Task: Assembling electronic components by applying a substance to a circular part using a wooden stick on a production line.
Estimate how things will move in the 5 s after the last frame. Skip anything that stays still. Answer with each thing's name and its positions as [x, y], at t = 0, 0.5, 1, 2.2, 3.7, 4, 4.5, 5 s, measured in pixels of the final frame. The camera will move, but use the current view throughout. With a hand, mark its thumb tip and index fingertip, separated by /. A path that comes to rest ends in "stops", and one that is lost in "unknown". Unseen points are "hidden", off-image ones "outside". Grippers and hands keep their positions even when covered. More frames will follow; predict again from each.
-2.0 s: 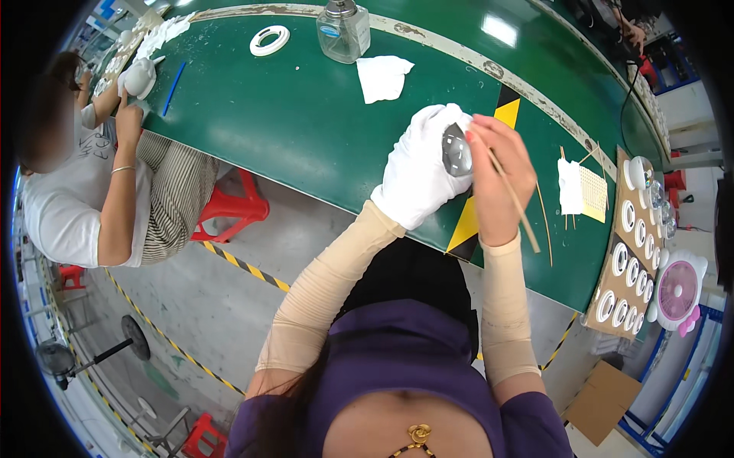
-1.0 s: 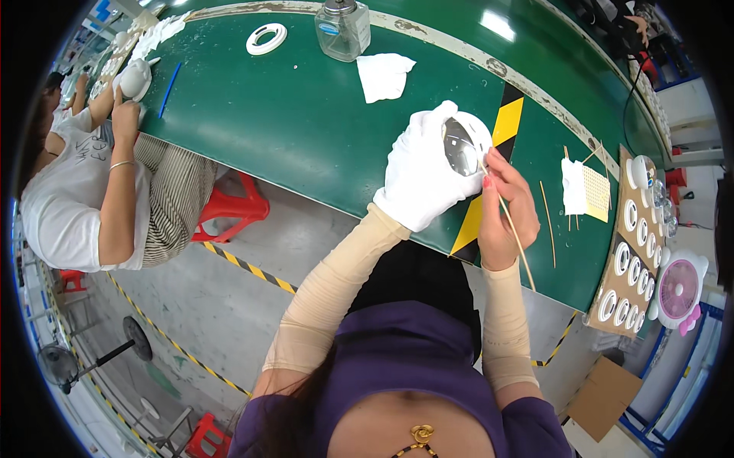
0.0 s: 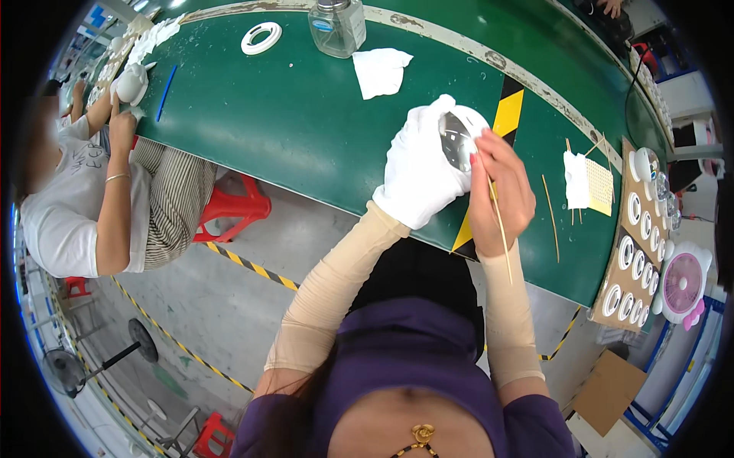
thin wooden stick: [497, 210] [501, 212] [503, 207] [529, 183] [528, 202] [534, 207] [514, 201] [512, 217]
right hand: [478, 153]/[480, 155] [477, 157]/[484, 158] [476, 155]/[483, 156] [485, 132]/[490, 126] [502, 168]/[500, 156] [507, 174]/[506, 163] [480, 171]/[486, 169] [479, 173]/[488, 176]

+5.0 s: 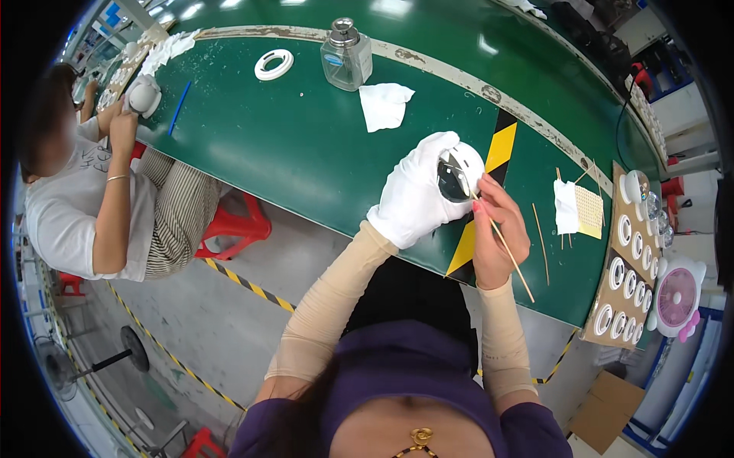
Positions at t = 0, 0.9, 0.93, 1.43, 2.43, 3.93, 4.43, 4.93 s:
thin wooden stick: [502, 240] [496, 233] [497, 231] [498, 235] [543, 303] [534, 304] stops
white wiping cloth: [384, 105] [384, 105] [384, 105] [384, 105] [319, 17] [319, 24] stops
left hand: [470, 199]/[451, 137] [469, 197]/[450, 132] [468, 197]/[449, 131] [469, 199]/[450, 130] [305, 1]/[303, 1] [322, 29]/[321, 25] [325, 38]/[332, 33] [325, 32]/[325, 28]
right hand: [472, 201]/[480, 203] [473, 193]/[472, 193] [472, 192]/[472, 193] [471, 196]/[476, 198] [530, 272]/[534, 267] [521, 275]/[525, 267] stops

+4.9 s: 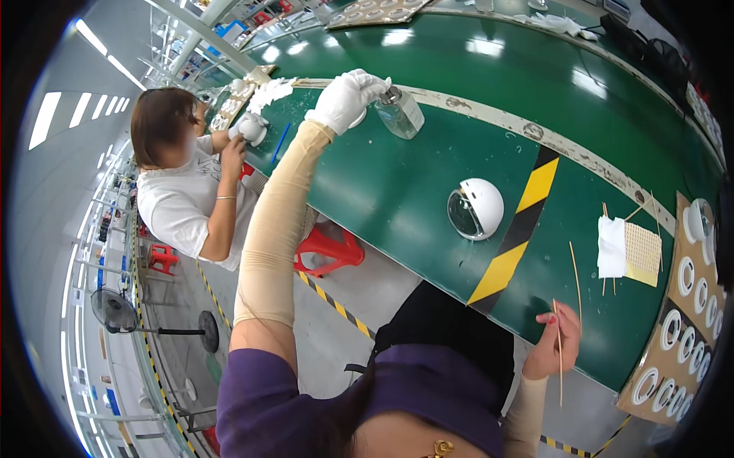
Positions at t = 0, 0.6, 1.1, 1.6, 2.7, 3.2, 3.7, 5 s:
thin wooden stick: [561, 352] [563, 350] [514, 275] [511, 280] [510, 281] [500, 265] [518, 286] [535, 277]
white wiping cloth: [380, 87] [460, 184] [469, 218] [472, 221] [471, 225] [466, 214] [473, 229] [499, 222]
left hand: [382, 92]/[383, 88] [447, 191]/[469, 184] [479, 237]/[476, 193] [492, 241]/[489, 176] [489, 241]/[487, 182] [490, 237]/[488, 179] [489, 248]/[475, 180] [498, 245]/[480, 184]
right hand: [553, 318]/[556, 310] [556, 314]/[558, 308] [489, 233]/[492, 230] [491, 237]/[494, 237] [487, 231]/[491, 233] [482, 217]/[485, 216] [504, 230]/[505, 227] [508, 232]/[509, 227]

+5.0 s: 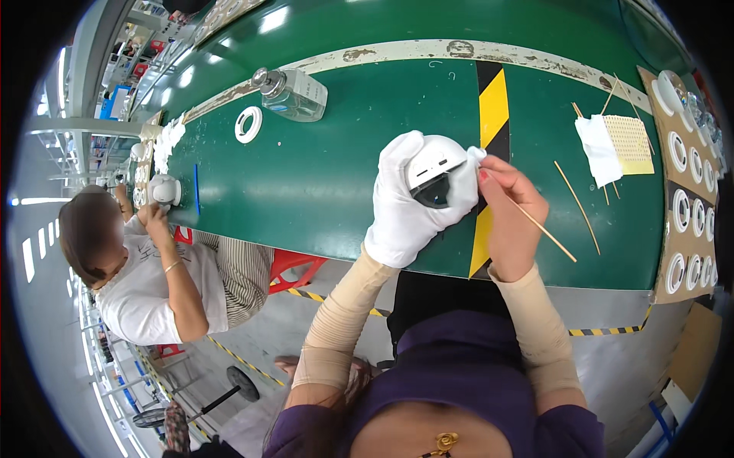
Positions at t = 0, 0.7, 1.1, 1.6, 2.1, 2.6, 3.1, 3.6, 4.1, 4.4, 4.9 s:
thin wooden stick: [531, 219] [526, 223] [515, 231] [521, 233] [525, 232] [498, 250] [521, 235] [553, 199] [533, 199] [527, 206] [538, 187]
white wiping cloth: [466, 174] [467, 174] [448, 181] [469, 185] [447, 178] [441, 181] [457, 178] [476, 165] [462, 170] [459, 184] [467, 179]
left hand: [473, 197]/[423, 140] [465, 197]/[416, 138] [468, 207]/[411, 140] [466, 208]/[412, 140] [461, 195]/[455, 154] [459, 194]/[414, 138] [472, 207]/[421, 137] [442, 210]/[436, 121] [455, 195]/[416, 130] [462, 198]/[417, 133] [467, 200]/[426, 134]
right hand: [480, 179]/[477, 172] [476, 182]/[469, 181] [468, 186]/[465, 189] [467, 189]/[471, 190] [469, 186]/[471, 185] [448, 194]/[450, 193] [467, 179]/[471, 179] [513, 161]/[501, 153] [481, 164]/[475, 161] [462, 172]/[463, 180] [469, 157]/[471, 172]

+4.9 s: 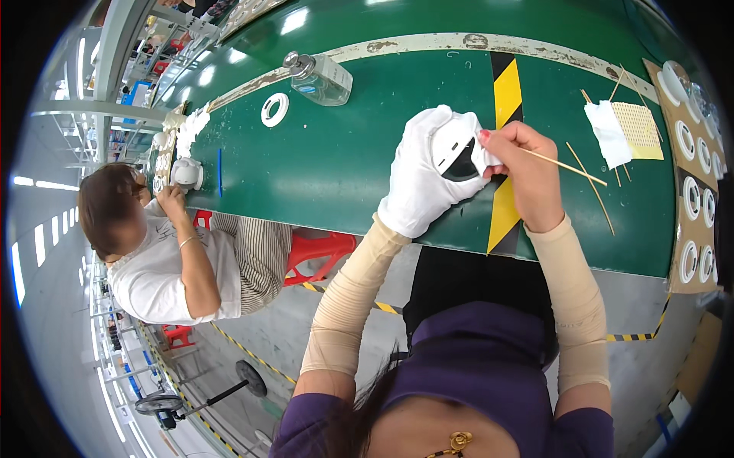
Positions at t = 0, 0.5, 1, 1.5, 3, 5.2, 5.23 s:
thin wooden stick: [550, 160] [543, 173] [539, 176] [537, 191] [539, 167] [545, 182] [545, 185]
white wiping cloth: [483, 153] [473, 166] [469, 181] [467, 179] [481, 143] [473, 139] [476, 140]
left hand: [484, 179]/[444, 115] [483, 177]/[439, 116] [478, 181]/[440, 116] [476, 180]/[441, 113] [472, 175]/[455, 106] [489, 160]/[447, 106] [489, 160]/[447, 106]
right hand: [484, 133]/[487, 147] [474, 141]/[477, 154] [467, 157]/[470, 168] [468, 154]/[473, 165] [486, 157]/[483, 150] [501, 151]/[495, 151] [501, 155]/[493, 152]

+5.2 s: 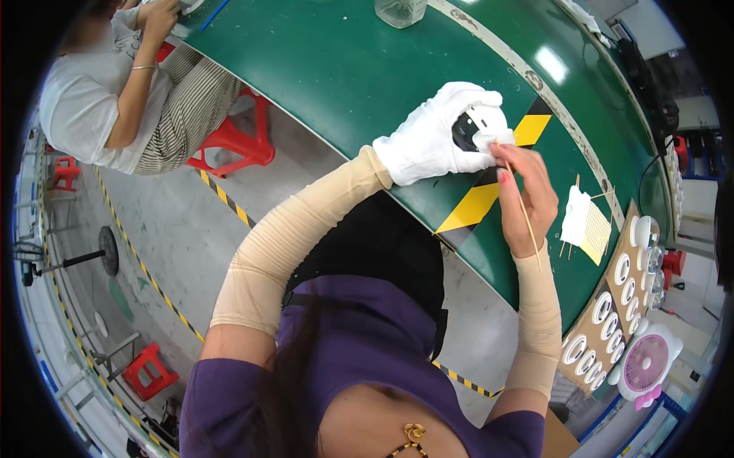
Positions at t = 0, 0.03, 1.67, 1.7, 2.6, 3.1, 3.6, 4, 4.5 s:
thin wooden stick: [524, 211] [524, 212] [516, 211] [516, 212] [519, 218] [511, 204] [511, 206] [512, 220] [507, 216]
white wiping cloth: [493, 139] [495, 140] [488, 155] [488, 157] [487, 158] [472, 149] [468, 148] [472, 157] [476, 159]
right hand: [505, 164]/[504, 160] [504, 166]/[503, 160] [499, 174]/[498, 173] [498, 174]/[498, 174] [497, 171]/[501, 184] [489, 165]/[499, 183] [488, 156]/[496, 173] [491, 160]/[493, 175] [489, 157]/[492, 169]

